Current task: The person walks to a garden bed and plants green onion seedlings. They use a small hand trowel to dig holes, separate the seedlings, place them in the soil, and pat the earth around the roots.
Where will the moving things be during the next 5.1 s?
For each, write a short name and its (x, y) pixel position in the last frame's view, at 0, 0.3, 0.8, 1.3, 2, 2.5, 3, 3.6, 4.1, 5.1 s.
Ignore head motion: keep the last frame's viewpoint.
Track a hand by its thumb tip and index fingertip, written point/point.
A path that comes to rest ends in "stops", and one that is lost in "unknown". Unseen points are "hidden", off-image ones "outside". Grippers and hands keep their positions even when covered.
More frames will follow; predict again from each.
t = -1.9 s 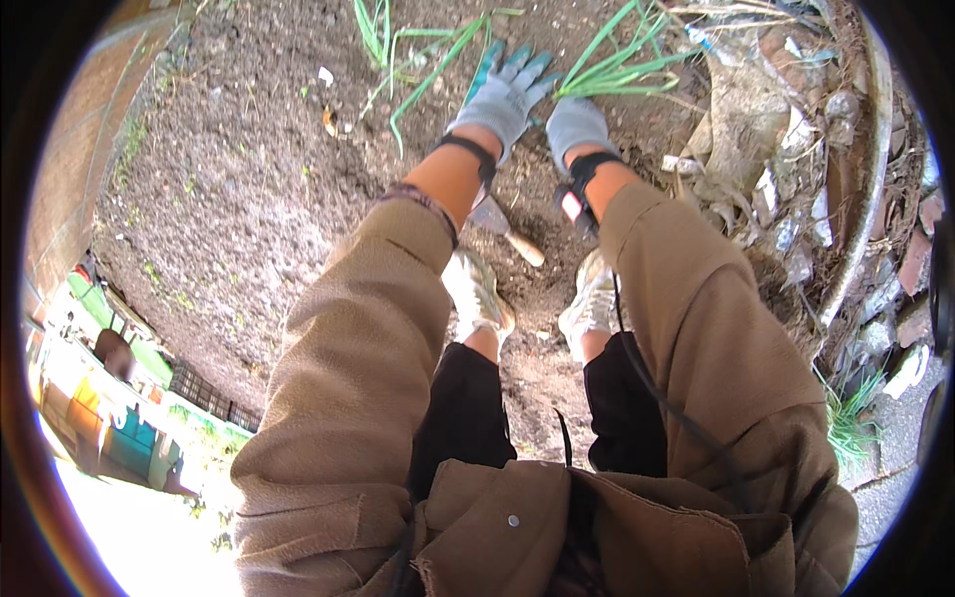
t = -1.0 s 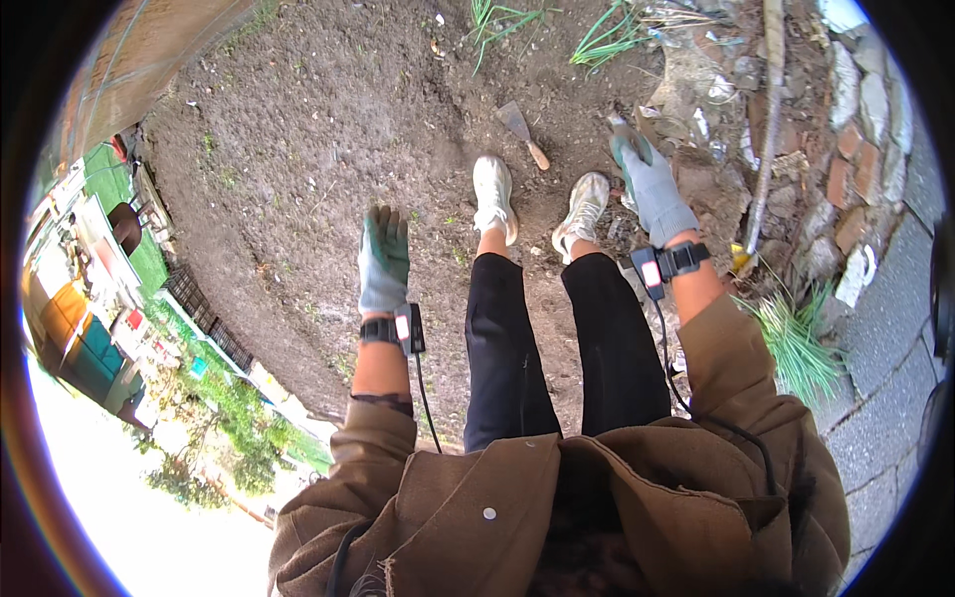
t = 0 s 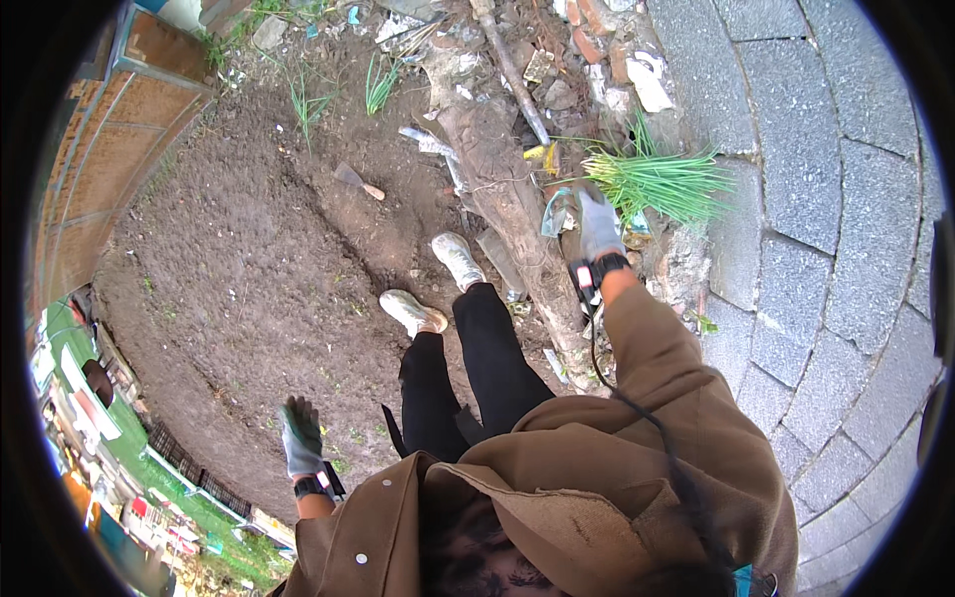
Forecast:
large bunch of green onion seedlings: (654, 182) (654, 182) (655, 181) (669, 167) (357, 145) (306, 221) (321, 243) (325, 227) (317, 231) (315, 240)
left hand: (282, 409)/(292, 394) (308, 414)/(319, 403) (313, 436)/(323, 425) (327, 429)/(339, 415) (357, 406)/(367, 395) (382, 393)/(392, 384) (391, 357)/(401, 346) (371, 302)/(368, 299) (373, 259)/(360, 255) (366, 233)/(354, 237)
right hand: (579, 188)/(577, 182) (565, 185)/(567, 178) (621, 150)/(584, 157) (616, 184)/(625, 171) (440, 195)/(439, 172) (354, 248)/(356, 241) (362, 266)/(364, 257) (361, 246)/(371, 229) (354, 235)/(357, 223) (366, 233)/(366, 222)

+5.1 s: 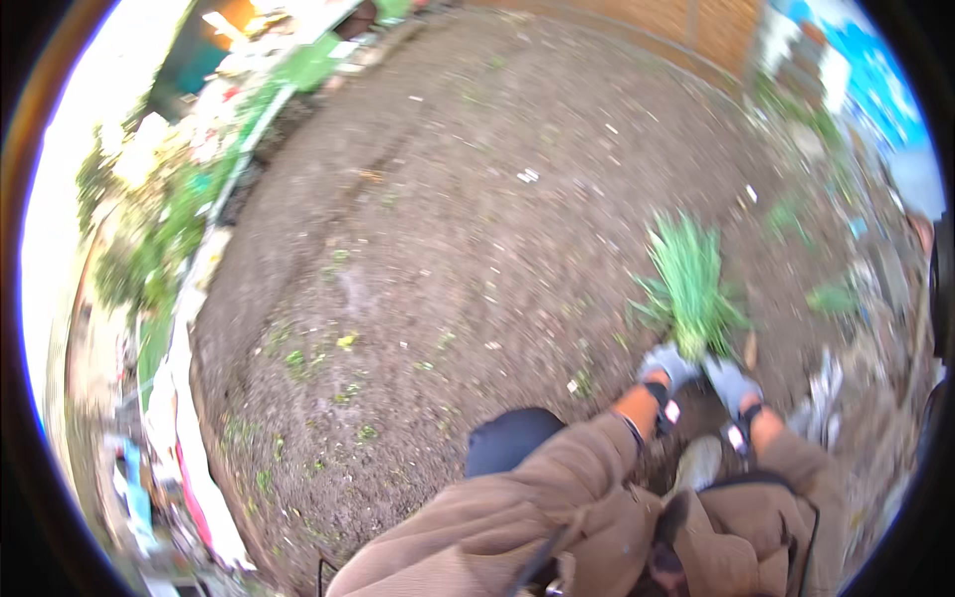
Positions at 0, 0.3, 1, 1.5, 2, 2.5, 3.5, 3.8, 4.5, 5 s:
large bunch of green onion seedlings: (688, 291) (696, 290) (694, 285) (709, 286) (677, 322) (626, 269) (486, 296) (492, 293) (491, 294) (485, 298)
left hand: (702, 362)/(678, 344) (699, 369)/(684, 350) (701, 365)/(680, 343) (709, 359)/(702, 335) (679, 402)/(683, 376) (595, 353)/(618, 349) (500, 355)/(510, 342) (508, 349)/(510, 345) (520, 339)/(520, 340) (514, 341)/(514, 338)
right hand: (706, 362)/(703, 355) (705, 351)/(708, 356) (705, 309)/(714, 283) (739, 319)/(722, 320) (684, 388)/(670, 378) (630, 361)/(609, 339) (535, 337)/(534, 328) (543, 334)/(542, 328) (537, 345)/(534, 339) (539, 347)/(527, 335)

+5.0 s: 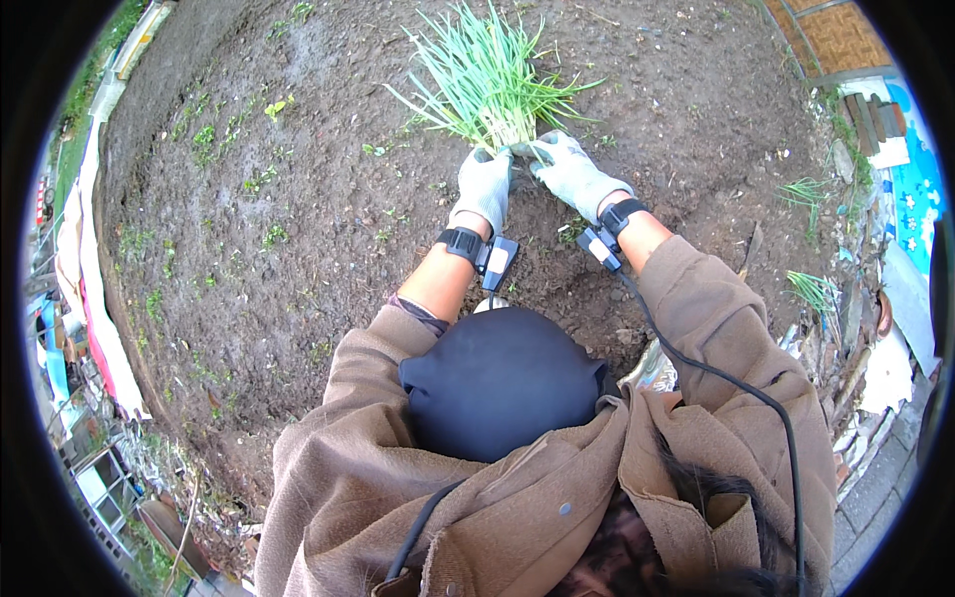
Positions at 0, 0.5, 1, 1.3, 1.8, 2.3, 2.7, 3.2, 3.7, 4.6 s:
left hand: (507, 150)/(506, 147) (510, 162)/(500, 150) (510, 172)/(507, 167) (514, 182)/(510, 178) (513, 187)/(508, 176) (489, 185)/(482, 164) (479, 175)/(477, 153) (484, 164)/(494, 150) (529, 141)/(539, 132) (508, 151)/(530, 137)
right hand: (537, 168)/(526, 149) (533, 159)/(522, 147) (516, 159)/(515, 127) (513, 158)/(512, 130) (516, 160)/(510, 138) (507, 183)/(512, 162) (503, 170)/(513, 150) (508, 178)/(515, 154) (510, 170)/(519, 170) (547, 194)/(538, 182)

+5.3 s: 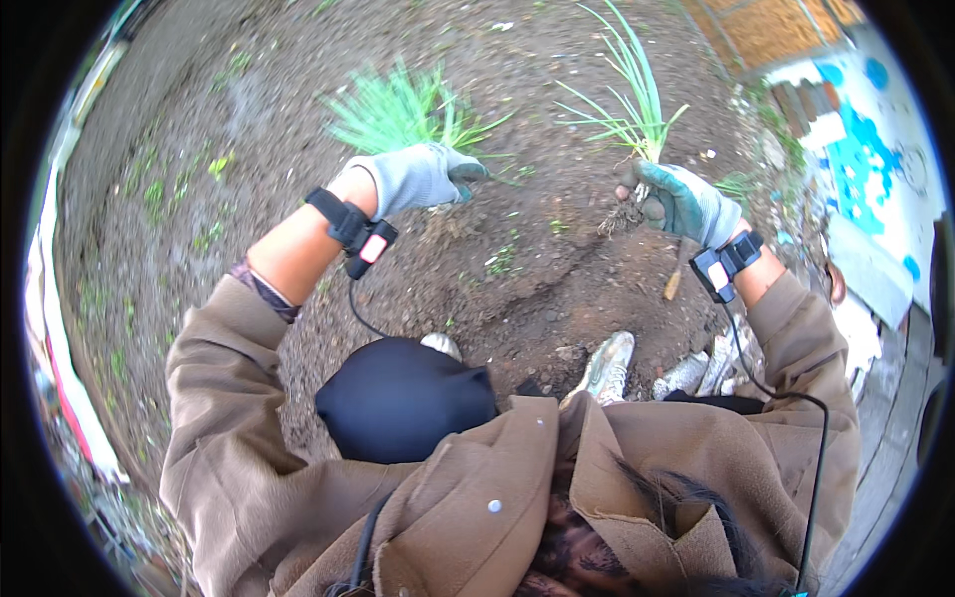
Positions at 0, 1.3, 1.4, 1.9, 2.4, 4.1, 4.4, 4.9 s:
small green onion sprig with splayed leaves: (630, 119) (625, 193) (631, 198) (625, 200) (597, 206) (642, 177) (644, 168) (651, 183)
long-leaved green onion seedling: (645, 104) (632, 196) (637, 201) (647, 216) (607, 206) (649, 181) (651, 173) (661, 193)
thin single green onion seedling: hidden hidden hidden (652, 216) (623, 211) hidden hidden hidden
left hand: (462, 193)/(484, 175) (621, 248)/(619, 243) (623, 248)/(623, 244) (621, 242)/(625, 248) (597, 259)/(596, 259) (648, 221)/(643, 218) (657, 222)/(648, 220) (655, 234)/(653, 224)
right hand: (643, 163)/(628, 181) (622, 256)/(615, 243) (625, 258)/(618, 243) (634, 268)/(626, 261) (637, 247)/(638, 245) (772, 257)/(769, 246) (645, 243)/(636, 237) (655, 249)/(646, 248)

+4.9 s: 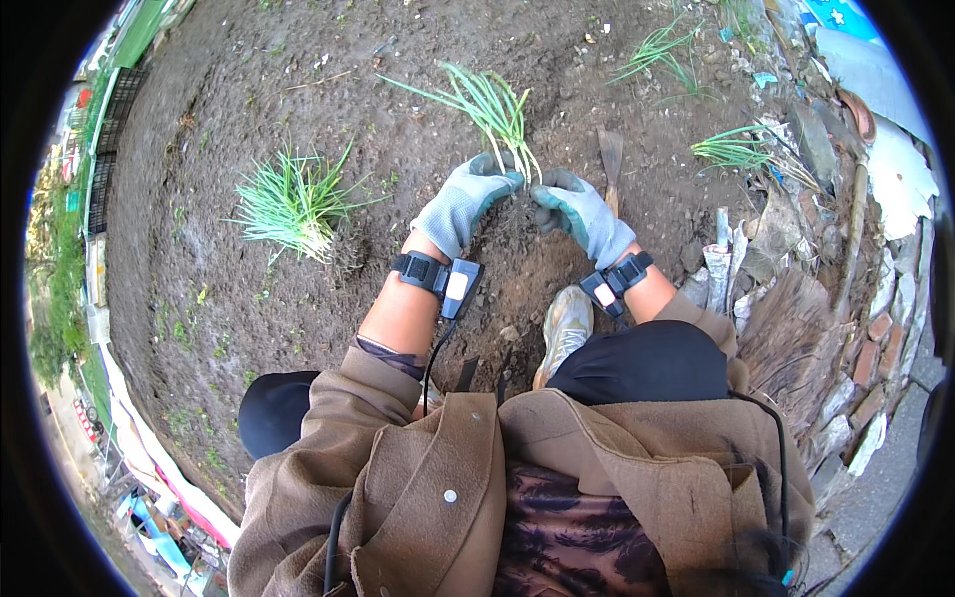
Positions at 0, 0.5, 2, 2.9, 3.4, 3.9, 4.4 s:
small green onion sprig with splayed leaves: (486, 122) (495, 134) (494, 134) (511, 122) (505, 119) (473, 118) (486, 125)
long-leaved green onion seedling: (507, 124) (515, 135) (537, 133) (555, 104) (583, 99) (595, 112) (601, 109)
left hand: (519, 176)/(520, 164) (516, 179)/(517, 172) (529, 177)/(533, 177) (545, 188)/(543, 178) (542, 175)/(537, 173) (507, 151)/(510, 150) (502, 155)/(514, 157)
right hand: (536, 191)/(531, 192) (527, 199)/(526, 197) (547, 202)/(537, 182) (550, 207)/(547, 169) (550, 203)/(549, 174) (554, 210)/(555, 181) (565, 202)/(562, 175)

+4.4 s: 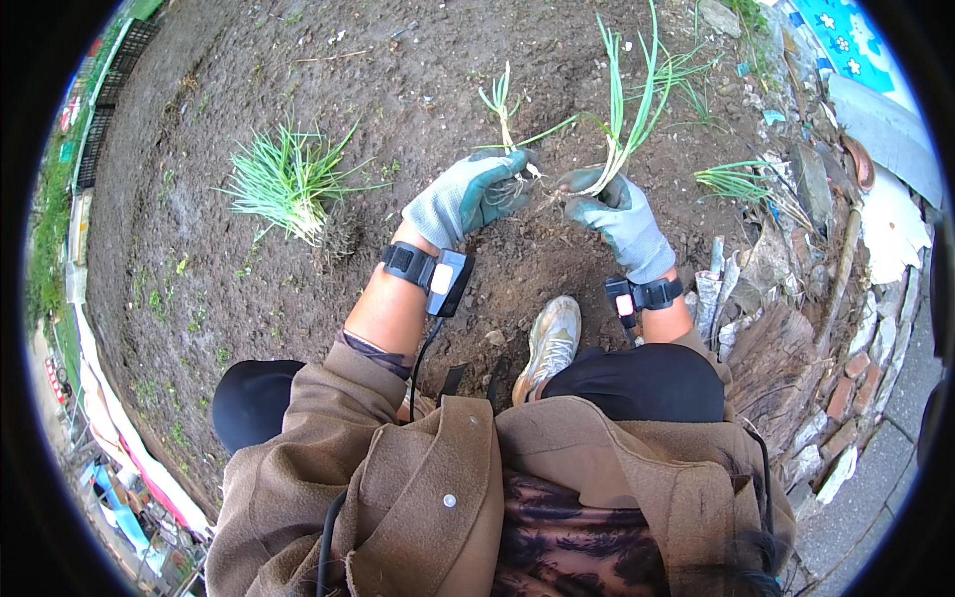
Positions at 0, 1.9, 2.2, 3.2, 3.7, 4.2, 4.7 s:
small green onion sprig with splayed leaves: (506, 125) (560, 130) (547, 126) (453, 107) (543, 116) (531, 114) (442, 106)
long-leaved green onion seedling: (627, 127) (623, 141) (651, 169) (731, 249) (671, 210) stops
left hand: (517, 157)/(528, 162) (560, 206)/(556, 189) (546, 194)/(545, 185) (481, 135)/(492, 133) (546, 189)/(547, 181) (549, 193)/(544, 179) (516, 137)/(514, 133)
right hand: (573, 213)/(574, 185) (559, 195)/(560, 180) (570, 180)/(564, 178) (663, 246)/(666, 260) (547, 186)/(551, 175) (547, 199)/(548, 183) (589, 215)/(615, 197)

